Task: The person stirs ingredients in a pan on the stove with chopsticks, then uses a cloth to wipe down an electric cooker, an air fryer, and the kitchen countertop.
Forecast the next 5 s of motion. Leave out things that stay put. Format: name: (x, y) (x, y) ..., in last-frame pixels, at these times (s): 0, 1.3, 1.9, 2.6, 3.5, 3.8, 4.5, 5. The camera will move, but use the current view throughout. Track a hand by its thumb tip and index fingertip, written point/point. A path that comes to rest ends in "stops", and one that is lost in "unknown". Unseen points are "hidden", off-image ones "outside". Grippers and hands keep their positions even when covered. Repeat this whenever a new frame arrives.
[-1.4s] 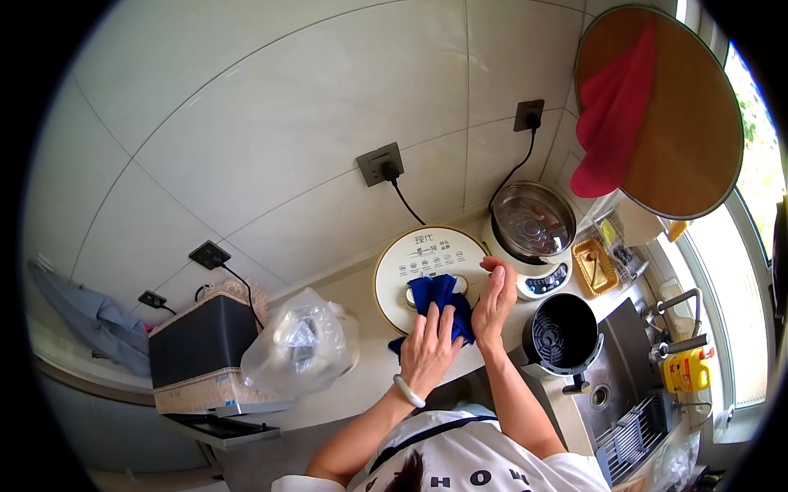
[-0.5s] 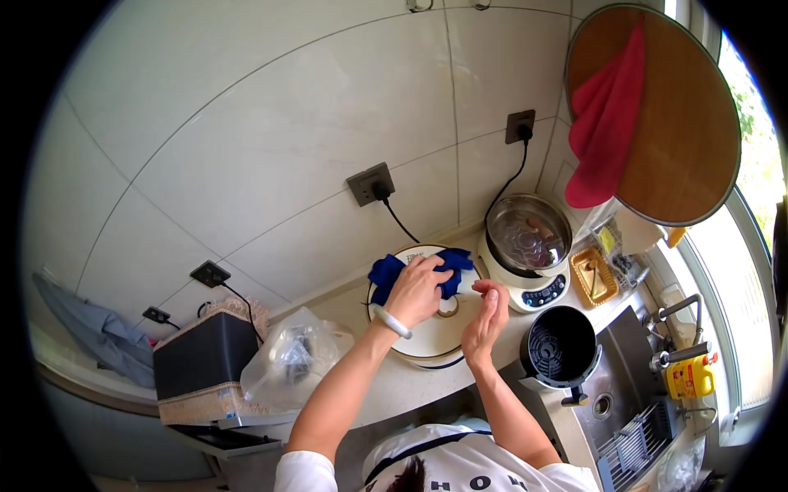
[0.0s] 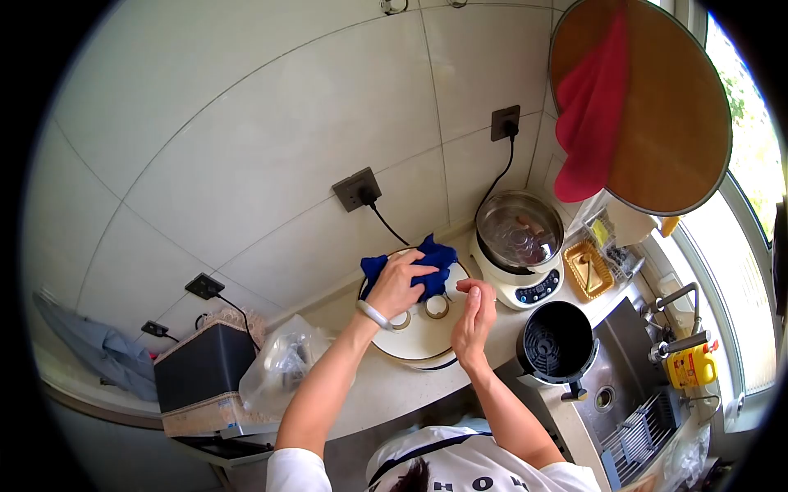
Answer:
blue cloth: (421, 264) (430, 266) (461, 283) (358, 318) (496, 379) (451, 338) (460, 281) (415, 260)
left hand: (416, 286)/(431, 269) (421, 287)/(438, 269) (458, 307)/(468, 289) (358, 330)/(350, 316) (406, 393)/(407, 368) (360, 327)/(343, 316) (359, 328)/(347, 316) (355, 331)/(346, 315)
right hand: (476, 289)/(462, 287) (476, 285)/(462, 286) (504, 302)/(500, 286) (535, 376)/(532, 372) (505, 386)/(520, 366) (443, 348)/(441, 335) (459, 291)/(455, 280) (428, 265)/(413, 257)

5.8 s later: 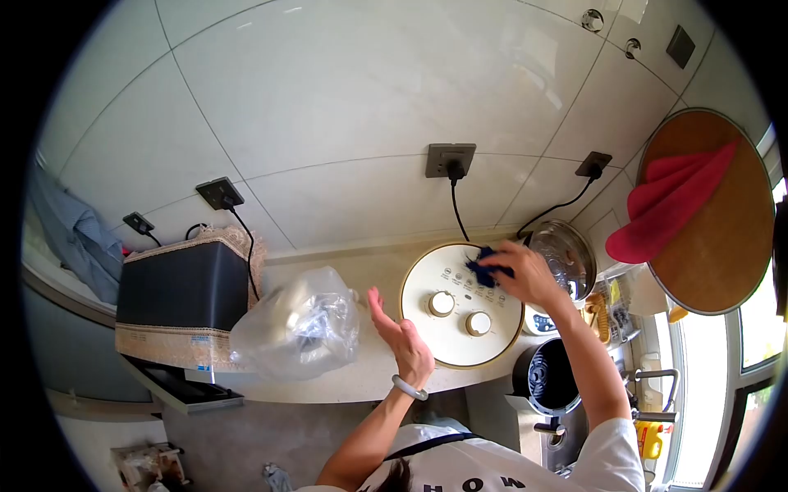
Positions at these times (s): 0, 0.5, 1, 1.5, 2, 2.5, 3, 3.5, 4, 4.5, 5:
blue cloth: (488, 266) (429, 341) (466, 354) (516, 266) (488, 352) (510, 338) (485, 350) (479, 326) (491, 325) (502, 335) (504, 386)
white air fryer with gold rim: (462, 305) (462, 305) (462, 305) (463, 309) (456, 315) (456, 323) (454, 325) (454, 329) (460, 355) (478, 375) (480, 377)
left hand: (407, 323)/(372, 293) (368, 327)/(379, 287) (383, 328)/(386, 292) (421, 318)/(392, 289) (401, 278)/(393, 264) (400, 275)/(390, 260) (396, 282)/(384, 264) (388, 290)/(378, 270) (379, 356)/(356, 322) (396, 410)/(376, 366) (395, 391)/(392, 362)
right hand: (499, 277)/(485, 264) (429, 354)/(421, 337) (467, 370)/(466, 350) (511, 272)/(515, 261) (491, 355)/(499, 344) (507, 345)/(518, 331) (482, 354)/(491, 344) (485, 326)/(484, 319) (497, 334)/(497, 326) (504, 341)/(507, 330) (498, 395)/(500, 381)

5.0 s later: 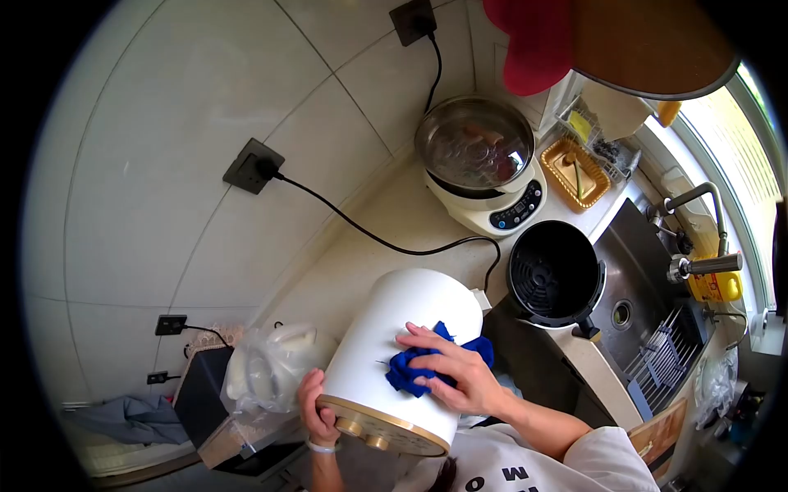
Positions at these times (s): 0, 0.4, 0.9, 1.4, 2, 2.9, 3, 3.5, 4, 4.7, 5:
blue cloth: (425, 364) (413, 326) (415, 328) (367, 340) (392, 353) (387, 313) (383, 319) (460, 347) (420, 345) (379, 354) (351, 352)
white air fryer with gold rim: (401, 359) (387, 358) (396, 348) (392, 341) (388, 343) (410, 336) (410, 335) (406, 335) (400, 335) (379, 339) (383, 343)
left hand: (325, 410)/(316, 383) (322, 388)/(304, 355) (398, 388)/(323, 342) (346, 367)/(319, 337) (341, 354)/(320, 327) (332, 324)/(318, 304) (330, 321)/(315, 300) (314, 318)/(302, 298) (308, 321)/(297, 302) (291, 334)/(287, 314) (303, 342)/(296, 320)
right hand: (423, 377)/(412, 362) (423, 332)/(418, 313) (424, 336)/(420, 321) (377, 353)/(364, 336) (405, 360)/(392, 345) (398, 320)/(386, 304) (399, 330)/(389, 315) (471, 347)/(472, 336) (422, 347)/(426, 332) (386, 368)/(378, 352) (359, 363)/(347, 345)

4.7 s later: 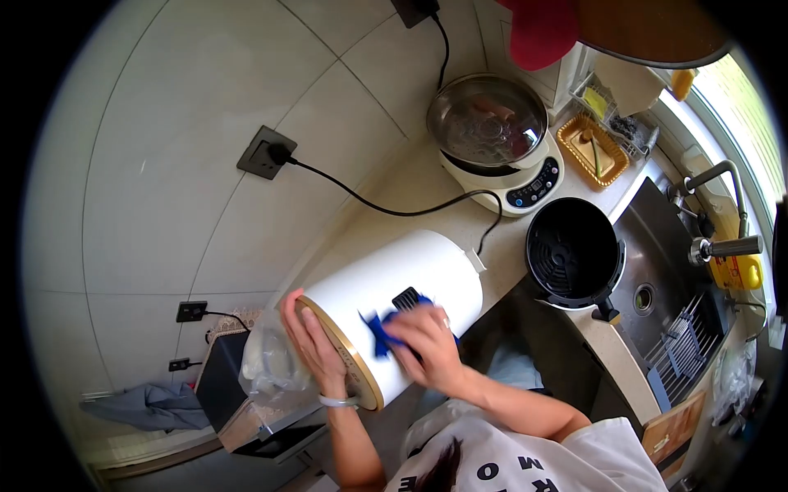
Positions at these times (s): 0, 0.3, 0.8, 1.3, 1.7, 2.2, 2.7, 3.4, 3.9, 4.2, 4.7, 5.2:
blue cloth: (389, 331) (360, 328) (388, 329) (389, 348) (432, 283) (517, 299) (510, 275) (480, 282) (478, 279) (480, 281) (484, 298) (478, 282)
white air fryer with gold rim: (388, 315) (394, 318) (412, 324) (409, 322) (391, 334) (392, 336) (390, 330) (372, 325) (372, 317) (373, 313) (378, 314) (377, 320)
left hand: (303, 311)/(300, 293) (314, 319)/(308, 298) (367, 359)/(346, 325) (365, 384)/(335, 346) (362, 389)/(336, 358) (335, 402)/(320, 371) (377, 406)/(351, 371) (349, 396)/(323, 360) (334, 380)/(311, 344) (332, 371)/(315, 340) (327, 368)/(308, 339) (331, 374)/(311, 344)
right hand: (397, 345)/(387, 328) (368, 339)/(356, 320) (393, 333)/(387, 320) (374, 358)/(367, 339) (437, 289)/(436, 278) (518, 289)/(520, 285) (503, 268)/(512, 276) (476, 278)/(476, 278) (473, 285)/(471, 270) (473, 291)/(470, 274) (485, 280)/(476, 279) (468, 287)/(478, 284)

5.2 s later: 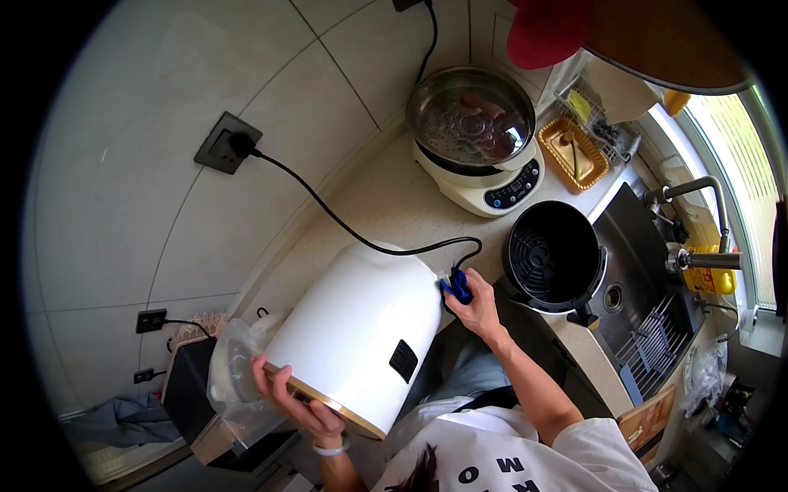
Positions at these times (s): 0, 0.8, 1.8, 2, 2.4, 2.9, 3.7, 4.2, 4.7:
blue cloth: (457, 288) (459, 286) (470, 302) (405, 349) (393, 334) (372, 328) (400, 241) (417, 315) (429, 379)
white air fryer with gold rim: (357, 337) (363, 336) (361, 335) (366, 338) (368, 345) (371, 346) (359, 351) (363, 349) (355, 362)
left hand: (313, 400)/(286, 367) (325, 402)/(298, 366) (319, 393)/(289, 357) (334, 409)/(305, 370) (366, 416)/(332, 374) (380, 430)/(347, 390) (387, 433)/(355, 395) (373, 422)/(334, 388) (346, 414)/(309, 387)
right hand: (447, 293)/(457, 289) (449, 283)/(464, 294) (465, 292)/(465, 289) (369, 383)/(340, 365) (354, 362)/(337, 339) (328, 374)/(310, 355) (385, 239)/(404, 250) (417, 316)/(399, 287) (417, 394)/(409, 372)

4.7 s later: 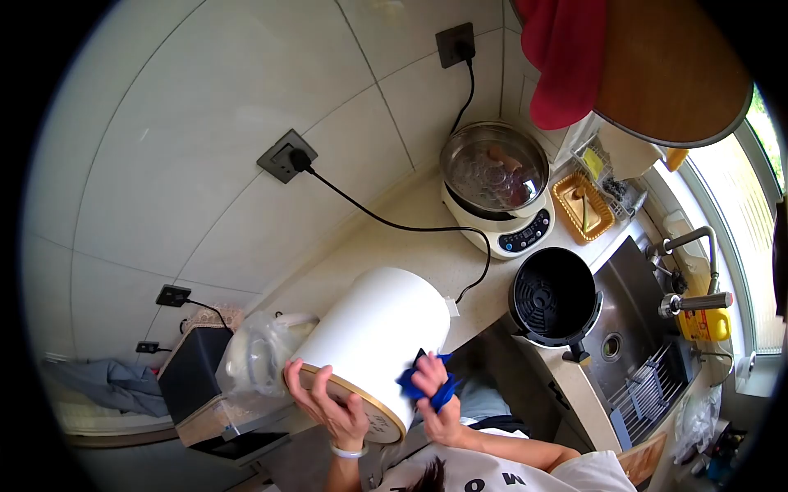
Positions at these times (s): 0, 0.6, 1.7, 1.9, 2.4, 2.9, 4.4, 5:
blue cloth: (430, 383) (446, 339) (443, 327) (424, 204) (387, 224) (361, 291) (439, 381) (465, 286)
white air fryer with gold rim: (371, 353) (370, 358) (353, 383) (346, 385) (316, 371) (313, 368) (356, 362) (380, 295)
left hand: (354, 395)/(326, 369) (349, 396)/(302, 378) (320, 381)/(294, 372) (312, 391)/(289, 380) (294, 397)/(274, 382) (300, 395)/(275, 378) (300, 412)/(304, 398) (360, 368)/(388, 353)
right hand: (417, 396)/(414, 372) (444, 333)/(428, 332) (444, 321)/(455, 308) (424, 208)/(437, 191) (395, 243)/(382, 230) (383, 285)/(375, 292) (439, 381)/(437, 377) (461, 290)/(462, 291)

